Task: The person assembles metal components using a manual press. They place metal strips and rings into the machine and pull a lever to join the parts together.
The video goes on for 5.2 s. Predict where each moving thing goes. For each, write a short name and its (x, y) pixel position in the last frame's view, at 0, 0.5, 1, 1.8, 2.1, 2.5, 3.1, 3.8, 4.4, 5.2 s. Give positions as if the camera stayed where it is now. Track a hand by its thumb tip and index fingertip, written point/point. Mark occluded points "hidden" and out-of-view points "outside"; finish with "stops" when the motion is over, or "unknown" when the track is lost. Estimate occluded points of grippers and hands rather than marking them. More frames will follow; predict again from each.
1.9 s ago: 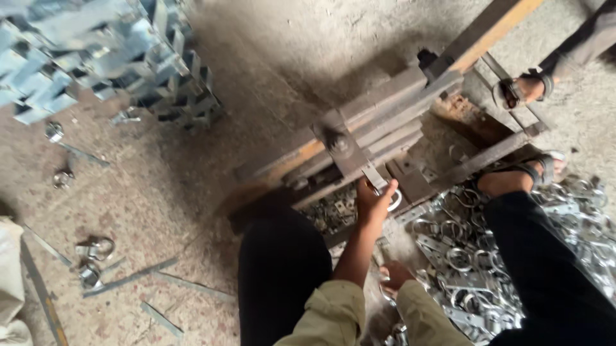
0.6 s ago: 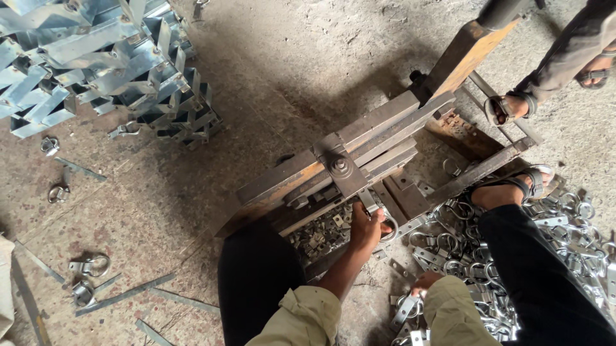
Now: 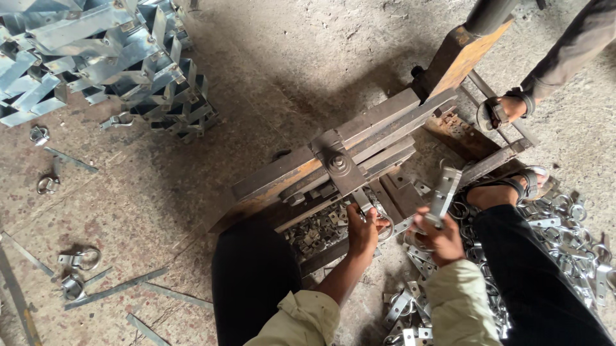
steel ring clamp with flat strip: (372, 211) (371, 204) (365, 198) (372, 211) (376, 199) (378, 199) (370, 202) (370, 196) (371, 197) (371, 201)
steel ring clamp with flat strip: (439, 204) (390, 195) (388, 193) (391, 209) (399, 201) (399, 200) (383, 189) (383, 191) (381, 191) (385, 186)
left hand: (372, 205)/(364, 205) (375, 200)/(363, 203) (369, 203)/(368, 202) (302, 171)/(288, 167) (380, 208)/(365, 201) (385, 205)/(383, 201) (370, 196)/(366, 193) (372, 193)/(369, 192) (335, 209)/(319, 205) (256, 210)/(237, 199)
right hand: (420, 224)/(419, 217) (381, 206)/(381, 204) (379, 207)/(377, 202) (379, 222)/(376, 207) (385, 214)/(382, 202) (387, 211)/(385, 205) (375, 200)/(371, 196) (374, 202)/(372, 199) (376, 199)/(369, 200) (373, 193)/(372, 196)

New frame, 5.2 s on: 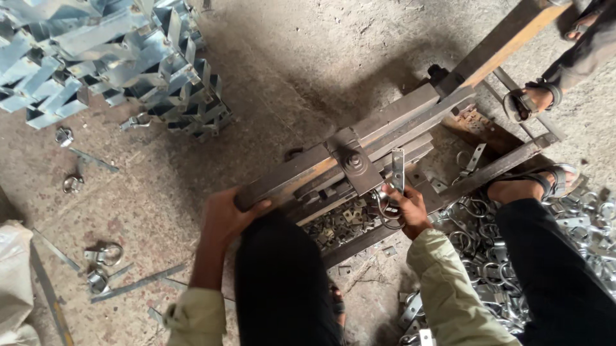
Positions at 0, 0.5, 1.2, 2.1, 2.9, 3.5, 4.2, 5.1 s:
steel ring clamp with flat strip: (383, 196) (383, 197) (383, 197) (394, 208) (231, 181) (118, 162) stops
steel ring clamp with flat strip: (398, 181) (393, 178) (397, 176) (420, 195) (390, 182) (381, 193) (386, 194) (396, 176)
left hand: (267, 203)/(248, 192) (267, 195)/(253, 190) (271, 192)/(250, 182) (360, 239)/(346, 212) (371, 241)/(362, 246) (387, 202)/(379, 198) (283, 151)/(281, 165) (281, 149)/(278, 165)
right hand: (386, 188)/(384, 191) (382, 184)/(382, 189) (385, 183)/(383, 185) (407, 213)/(396, 208) (387, 197)/(399, 176) (384, 198)/(383, 177) (382, 200)/(385, 175) (382, 189)/(402, 176)

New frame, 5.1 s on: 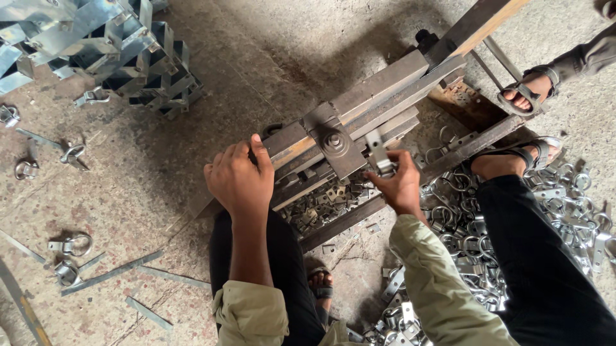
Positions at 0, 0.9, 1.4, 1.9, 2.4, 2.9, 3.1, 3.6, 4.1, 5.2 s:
steel ring clamp with flat strip: (380, 157) (367, 174) (372, 172) (220, 148) hidden hidden hidden (79, 289) stops
bunch of steel ring clamps: hidden hidden hidden hidden hidden (412, 208) (391, 212) (409, 201) (387, 200) (368, 192)
left hand: (253, 137)/(252, 153) (252, 138)/(250, 155) (251, 138)/(248, 153) (251, 144)/(244, 151) (402, 215)/(410, 204) (400, 220)/(384, 208) (382, 205)/(380, 214) (418, 228)/(409, 212) (385, 220)/(375, 210) (374, 201)/(370, 183)
right hand: (367, 171)/(387, 156) (346, 183)/(363, 163) (356, 185)/(374, 169) (448, 168)/(457, 146) (418, 239)/(435, 224) (414, 215)/(413, 211) (392, 213)/(393, 202) (421, 211)/(394, 211) (398, 217)/(398, 211) (456, 214)/(472, 212)

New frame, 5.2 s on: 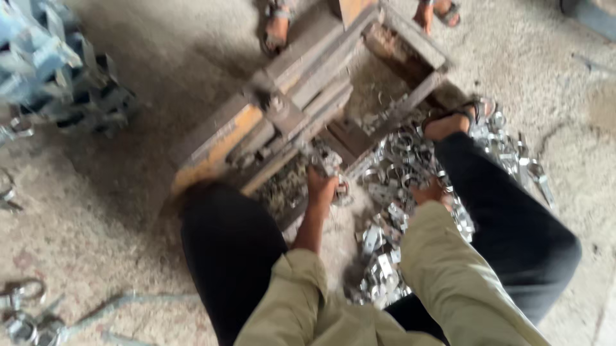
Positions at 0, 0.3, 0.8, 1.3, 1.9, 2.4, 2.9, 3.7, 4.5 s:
bunch of steel ring clamps: (329, 171) (330, 172) (333, 181) (339, 194) (337, 183) (337, 181) (352, 194) (335, 175) (318, 189)
steel ring clamp with flat strip: hidden hidden (356, 178) (359, 170) (395, 194) (367, 170) (378, 181) (344, 137) (325, 152)
left hand: (337, 178)/(329, 163) (338, 178)/(330, 169) (338, 184)/(337, 183) (330, 168)/(339, 181) (337, 178)/(342, 179) (345, 176)/(338, 173) (356, 186)/(359, 186) (342, 180)/(337, 173) (316, 183)/(322, 188)
right hand: (412, 178)/(424, 174) (412, 180)/(421, 184) (358, 171)/(362, 191) (359, 173)/(355, 182) (426, 152)/(392, 156) (361, 181)/(360, 175) (372, 196)/(373, 189) (343, 167)/(351, 128) (320, 168)/(321, 133)

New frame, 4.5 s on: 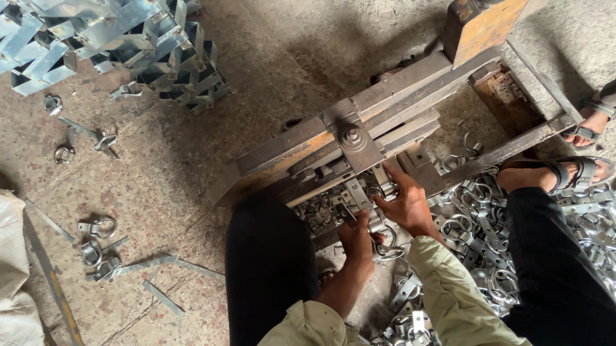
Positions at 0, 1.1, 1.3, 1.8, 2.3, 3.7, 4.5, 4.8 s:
left hand: (365, 210)/(370, 216) (358, 209)/(362, 214) (360, 211)/(362, 213) (362, 211)/(365, 214) (354, 210)/(356, 213) (375, 216)/(371, 220) stops
right hand: (374, 199)/(386, 162) (372, 202)/(380, 167) (375, 199)/(378, 167) (375, 202)/(381, 170) (375, 200)/(380, 168) (379, 182)/(384, 159) (374, 181)/(379, 162) (374, 180)/(378, 162)

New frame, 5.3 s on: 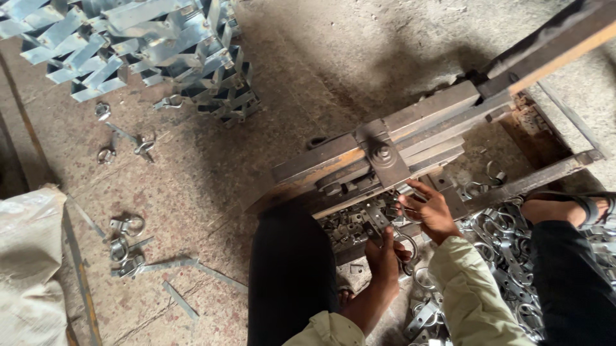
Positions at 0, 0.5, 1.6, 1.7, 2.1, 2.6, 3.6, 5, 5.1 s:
bunch of steel ring clamps: (387, 234) (402, 226) (390, 242) (390, 243) (390, 239) (393, 238) (390, 229) (397, 234) (397, 234)
steel ring clamp with flat strip: (406, 193) (468, 149) (150, 236) stops
steel ring clamp with flat strip: hidden hidden (417, 192) (414, 197) (406, 205) (403, 200) (405, 197) (400, 194) (399, 193)
left hand: (388, 227)/(391, 237) (408, 232)/(407, 237) (395, 237)/(380, 227) (394, 241)/(387, 229) (389, 232)/(388, 228) (407, 247)/(387, 224) (400, 233)/(392, 232) (404, 235)/(395, 223) (403, 234)/(395, 223)
right hand: (402, 199)/(405, 184) (490, 209)/(508, 170) (412, 208)/(423, 178) (407, 206)/(418, 175) (399, 212)/(408, 183) (391, 210)/(405, 180) (391, 213)/(407, 183) (386, 196)/(401, 185) (386, 196)/(400, 189)

